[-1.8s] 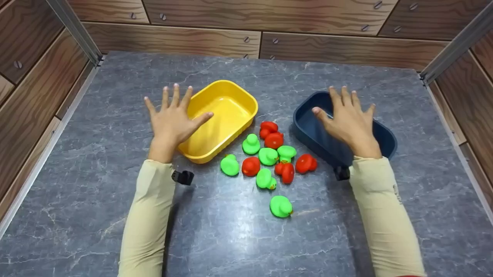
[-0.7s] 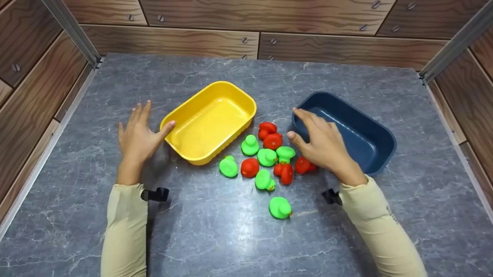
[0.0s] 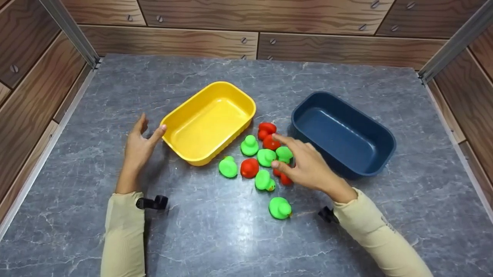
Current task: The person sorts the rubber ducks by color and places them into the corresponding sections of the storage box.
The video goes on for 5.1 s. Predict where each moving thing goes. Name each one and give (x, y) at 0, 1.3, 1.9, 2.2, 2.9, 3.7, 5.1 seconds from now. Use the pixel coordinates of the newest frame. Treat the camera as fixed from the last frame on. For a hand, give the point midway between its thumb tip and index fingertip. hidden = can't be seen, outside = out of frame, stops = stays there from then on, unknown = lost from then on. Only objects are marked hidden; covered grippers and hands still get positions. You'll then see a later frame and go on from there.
green rubber duck: (263, 181) (263, 181) (264, 181) (263, 181) (261, 179) (252, 158) (222, 125)
left hand: (165, 124) (175, 133) (176, 136) stops
right hand: (278, 154) (266, 182) (268, 184) (267, 184) (266, 183) (259, 161) (230, 130)

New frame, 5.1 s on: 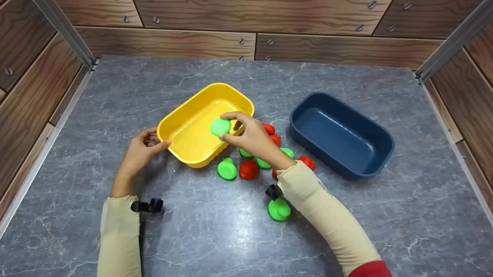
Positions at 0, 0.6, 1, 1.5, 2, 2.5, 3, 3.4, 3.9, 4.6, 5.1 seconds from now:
green rubber duck: (220, 127) (210, 124) (210, 124) (190, 134) stops
right hand: (229, 132) (218, 129) (218, 129) (221, 129) (229, 144) (242, 155) (263, 174) (277, 191) (283, 209) stops

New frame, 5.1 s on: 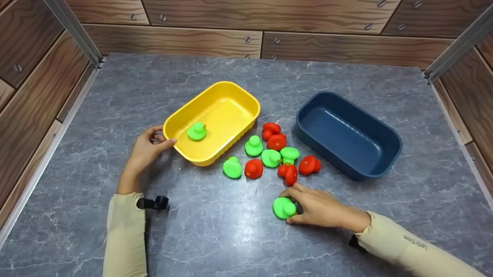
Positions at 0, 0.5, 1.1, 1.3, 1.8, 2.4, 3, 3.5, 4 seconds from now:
green rubber duck: (284, 208) (284, 203) (282, 194) (279, 189) (275, 176) (267, 155) (253, 137) (243, 134) (234, 129)
right hand: (290, 212) (290, 207) (286, 197) (283, 192) (279, 180) (270, 160) (257, 143) (248, 139) (239, 133)

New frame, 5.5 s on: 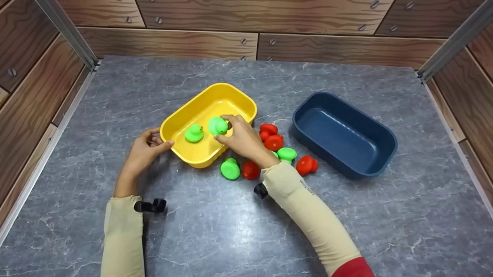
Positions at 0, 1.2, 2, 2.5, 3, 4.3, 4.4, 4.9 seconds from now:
green rubber duck: (218, 126) (209, 146) stops
right hand: (227, 131) (238, 136) (238, 157) (236, 167) (235, 169) (237, 172) (237, 172) (234, 169)

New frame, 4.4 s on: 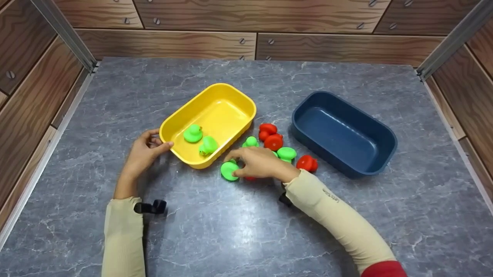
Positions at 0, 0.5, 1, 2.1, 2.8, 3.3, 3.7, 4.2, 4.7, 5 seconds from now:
green rubber duck: (230, 171) (227, 168) (230, 161) (233, 124) (235, 113) (237, 111) (235, 110) (226, 115) stops
right hand: (237, 172) (234, 170) (238, 161) (244, 126) (245, 115) (247, 112) (244, 113) (236, 117) stops

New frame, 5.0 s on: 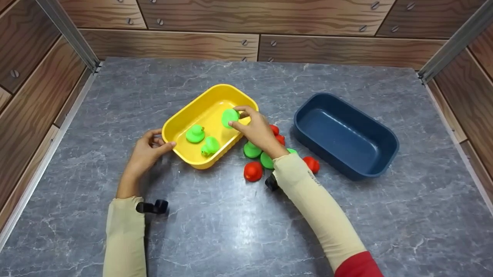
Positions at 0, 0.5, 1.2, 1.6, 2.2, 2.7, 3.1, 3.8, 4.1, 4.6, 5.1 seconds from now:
right hand: (239, 120) (241, 114) (255, 109) (259, 115) (264, 135) (271, 152) (274, 159) (276, 163) (279, 163) stops

